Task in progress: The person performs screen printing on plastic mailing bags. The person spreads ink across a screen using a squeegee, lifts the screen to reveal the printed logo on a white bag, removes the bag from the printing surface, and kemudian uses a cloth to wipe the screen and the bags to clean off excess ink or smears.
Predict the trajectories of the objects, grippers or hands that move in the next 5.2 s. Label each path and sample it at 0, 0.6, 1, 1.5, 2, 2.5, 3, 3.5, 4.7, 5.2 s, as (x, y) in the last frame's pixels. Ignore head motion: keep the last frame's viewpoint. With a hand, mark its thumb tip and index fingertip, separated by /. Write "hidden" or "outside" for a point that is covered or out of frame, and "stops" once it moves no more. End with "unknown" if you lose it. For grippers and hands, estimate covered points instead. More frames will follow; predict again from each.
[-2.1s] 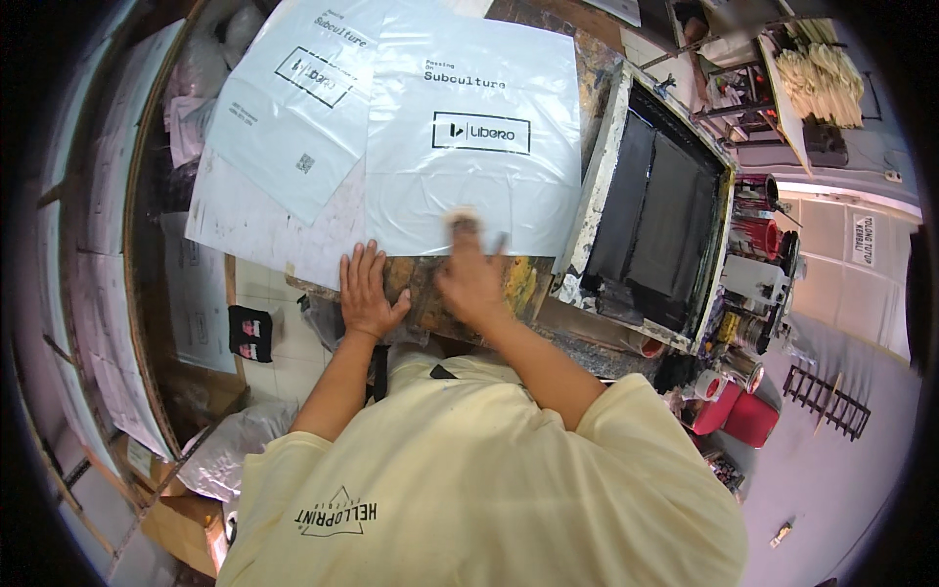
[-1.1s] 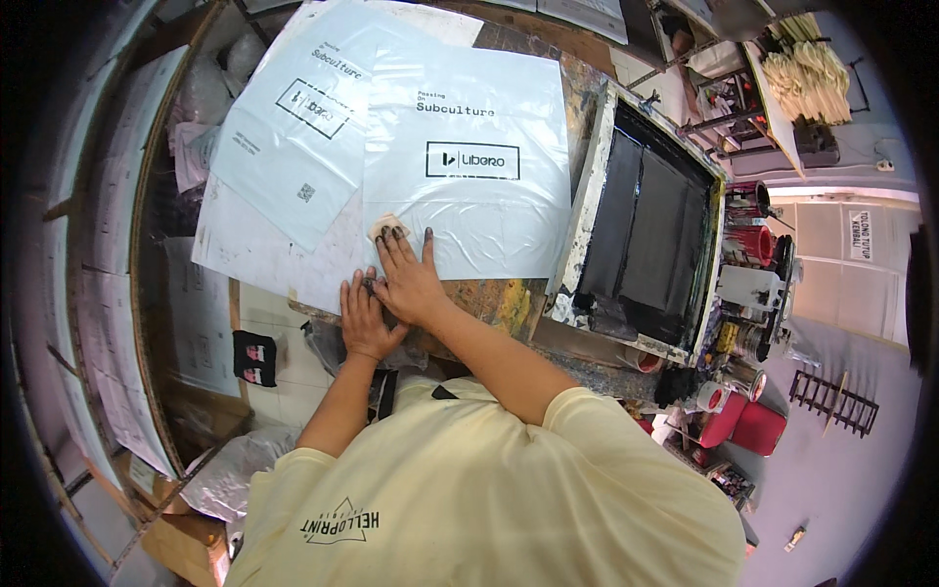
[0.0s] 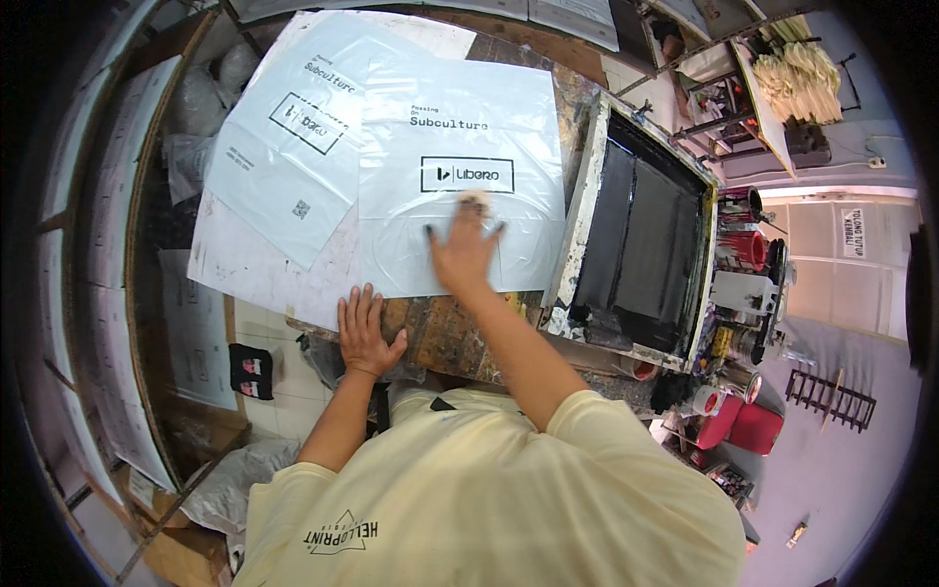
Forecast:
small stained wiping cloth: (474, 201) (503, 200) (481, 207) (379, 196) (381, 201) (370, 223) (378, 244) (544, 254) hidden (473, 295)
right hand: (430, 228)/(468, 200) (458, 224)/(497, 199) (441, 235)/(478, 206) (365, 248)/(377, 204) (372, 251)/(379, 210) (365, 275)/(368, 231) (380, 290)/(381, 247) (491, 267)/(539, 259) (513, 230)/(552, 218) (470, 295)/(470, 270)

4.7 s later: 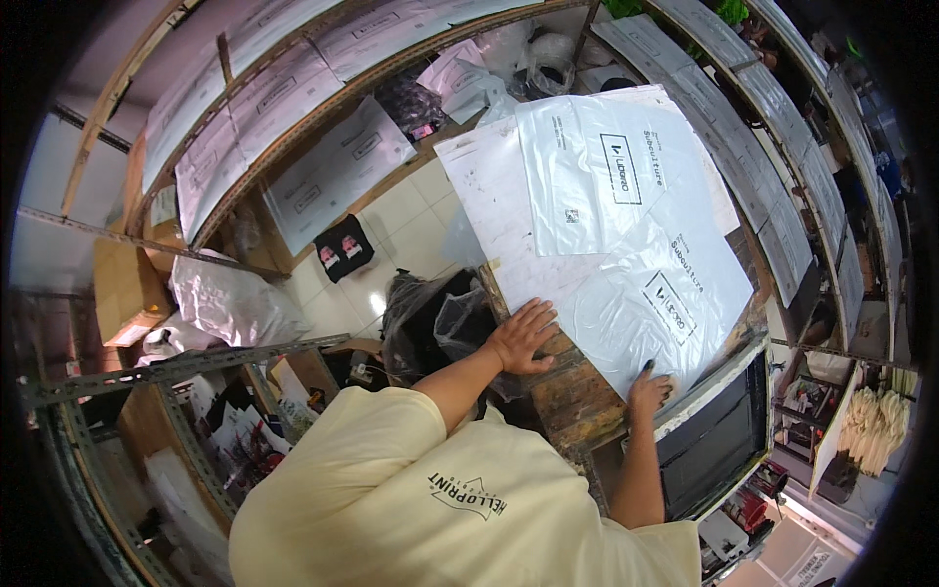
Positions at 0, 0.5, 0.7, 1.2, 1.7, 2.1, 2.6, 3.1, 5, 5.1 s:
small stained wiping cloth: hidden (598, 380) (599, 354) (599, 385) (566, 437) (573, 464) (591, 473) (573, 449) (583, 443) (590, 446)
left hand: (549, 359)/(555, 325) (548, 354)/(553, 321) (553, 354)/(552, 317) (581, 397)/(581, 367) (557, 438)/(555, 440) (563, 463)/(563, 465) (582, 477)/(585, 466) (569, 451)/(576, 450) (574, 453)/(581, 441) (580, 457)/(586, 442)
right hand: (646, 364)/(670, 379) (598, 379)/(610, 363) (604, 375)/(600, 360) (670, 402)/(612, 386) (599, 478)/(598, 448) (612, 534)/(617, 479) (651, 494)/(607, 441) (573, 487)/(591, 449) (593, 426)/(611, 400) (591, 425)/(607, 398)

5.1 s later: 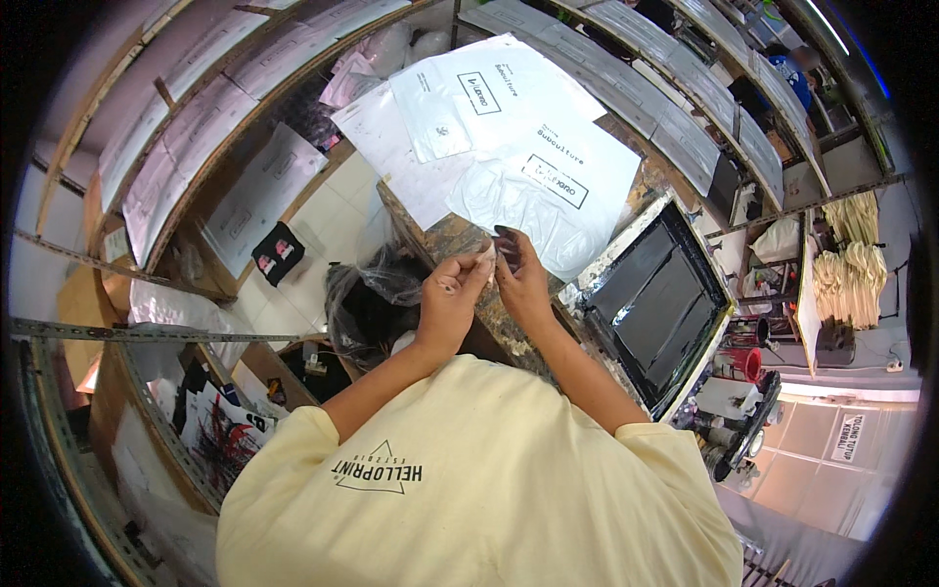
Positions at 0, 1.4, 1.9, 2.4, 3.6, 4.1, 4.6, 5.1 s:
small stained wiping cloth: (487, 257) (476, 277) (475, 264) (436, 248) (433, 246) (434, 259) (428, 277) (417, 262)
left hand: (479, 267)/(484, 258) (470, 269)/(488, 282) (460, 266)/(466, 253) (430, 250)/(445, 252) (421, 239)/(447, 252) (422, 248)/(442, 267) (420, 269)/(433, 288) (405, 258)/(425, 274)
right hand: (492, 258)/(500, 233) (489, 281)/(496, 230) (473, 275)/(478, 227) (466, 283)/(475, 221) (449, 294)/(437, 259) (449, 309)/(428, 269) (451, 305)/(417, 281) (439, 299)/(404, 272)

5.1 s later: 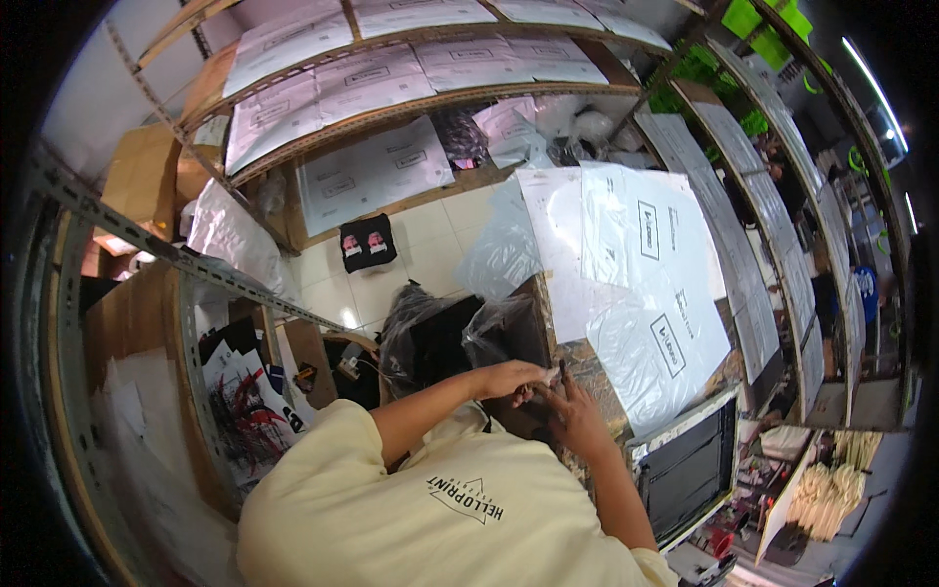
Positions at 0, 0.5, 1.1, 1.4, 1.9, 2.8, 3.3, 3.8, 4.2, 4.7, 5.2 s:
small stained wiping cloth: (550, 377) (539, 375) (538, 359) (538, 349) (546, 365) (560, 396) (509, 335) (499, 304) hidden hidden hidden
left hand: (544, 370)/(549, 389) (535, 369)/(541, 386) (537, 355)/(543, 372) (534, 340)/(550, 354) (557, 365)/(562, 366) (552, 397)/(547, 406) (508, 336)/(506, 340) (511, 314)/(500, 292) (553, 359)/(553, 351) (613, 413)/(598, 415) (632, 457)/(631, 420)
right hand: (555, 420)/(539, 384) (546, 414)/(530, 383) (547, 406)/(533, 369) (543, 402)/(560, 349) (546, 404)/(568, 353) (571, 396)/(562, 378) (600, 395)/(583, 381) (578, 472)/(588, 461) (575, 515)/(582, 507) (600, 524)/(602, 522) (620, 496)/(643, 483)

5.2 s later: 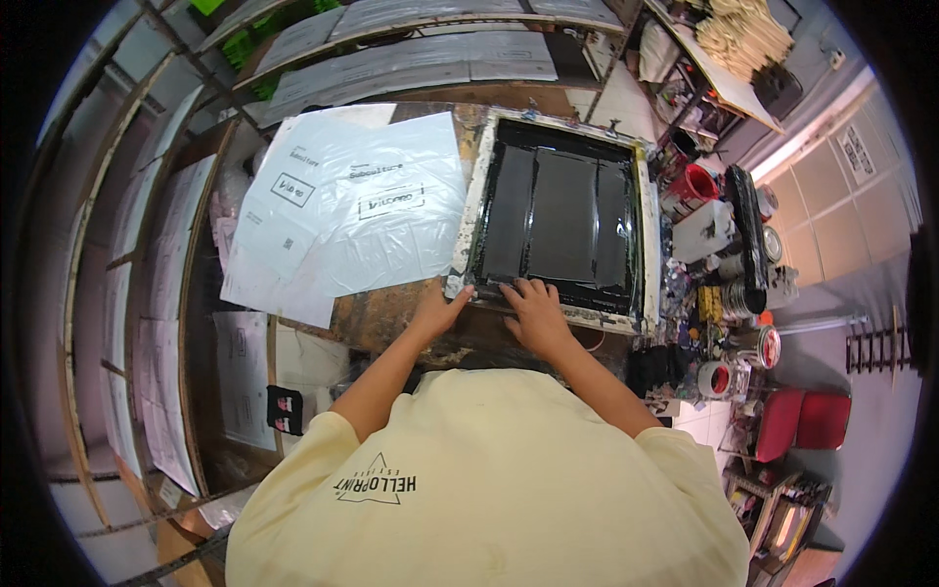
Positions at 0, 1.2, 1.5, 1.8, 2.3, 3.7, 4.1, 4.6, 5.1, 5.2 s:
white printed plastic mailing bag: (390, 204) (390, 204) (390, 204) (390, 204) (390, 204) (392, 205) (392, 206) (394, 200) (403, 236) (406, 233)
wooden screen printing frame: (560, 220) (603, 172) (606, 157) (612, 149) (601, 152) (610, 149) stops
black ink-covered squeegee: (511, 288) (507, 127) (511, 110) (519, 100) (514, 101) (522, 98) (528, 93) stops
left hand: (471, 289)/(443, 270) (423, 187)/(426, 174) (477, 295)/(462, 272) (513, 321)/(491, 278) (521, 302)/(498, 255) (461, 255)/(451, 238) (446, 284)/(450, 268) (435, 230)/(438, 219) (414, 325)/(420, 313) (426, 314)/(426, 299)
right hand: (512, 320)/(506, 288) (528, 137)/(547, 127) (529, 109)/(547, 105) (530, 99)/(552, 93) (516, 101)/(546, 97) (521, 100)/(548, 91) (523, 97)/(552, 91) stops

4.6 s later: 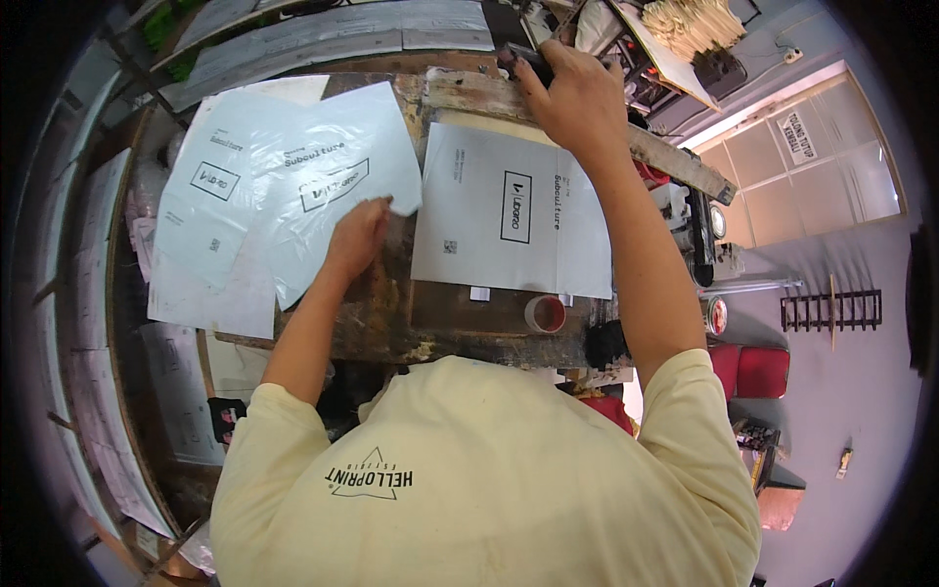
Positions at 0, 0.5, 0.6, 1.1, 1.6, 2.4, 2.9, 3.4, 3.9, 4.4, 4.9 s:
white printed plastic mailing bag: (335, 188) (346, 227) (350, 225) (357, 222) (357, 222) (360, 219) (348, 223) (451, 200) (484, 210) (499, 202) (502, 203)
wooden screen printing frame: (577, 125) (576, 126) (577, 127) (586, 127) (616, 146) (594, 125) (564, 107) (569, 95) (568, 95) (552, 94) (548, 103)
black ink-covered squeegee: (516, 62) (516, 65) (519, 67) (519, 74) (476, 72) (512, 68) (522, 54) (529, 42) (538, 44) hidden hidden
left hand: (383, 219)/(385, 205) (367, 325)/(371, 310) (380, 312)/(376, 295) (506, 237)/(497, 203) (566, 251)/(556, 203) (468, 183)/(441, 156) (435, 180)/(423, 166) (551, 227)/(549, 224) (537, 248)/(516, 215) (546, 253)/(535, 207) (551, 253)/(543, 212)
right hand: (515, 66)/(548, 66) (516, 70)/(546, 66) (517, 71)/(547, 68) (510, 77)/(541, 71) (466, 91)/(507, 81) (501, 68)/(534, 65) (511, 60)/(543, 57) (512, 45)/(547, 50) (513, 34)/(543, 45) (518, 35)/(547, 47) (522, 34)/(551, 44)

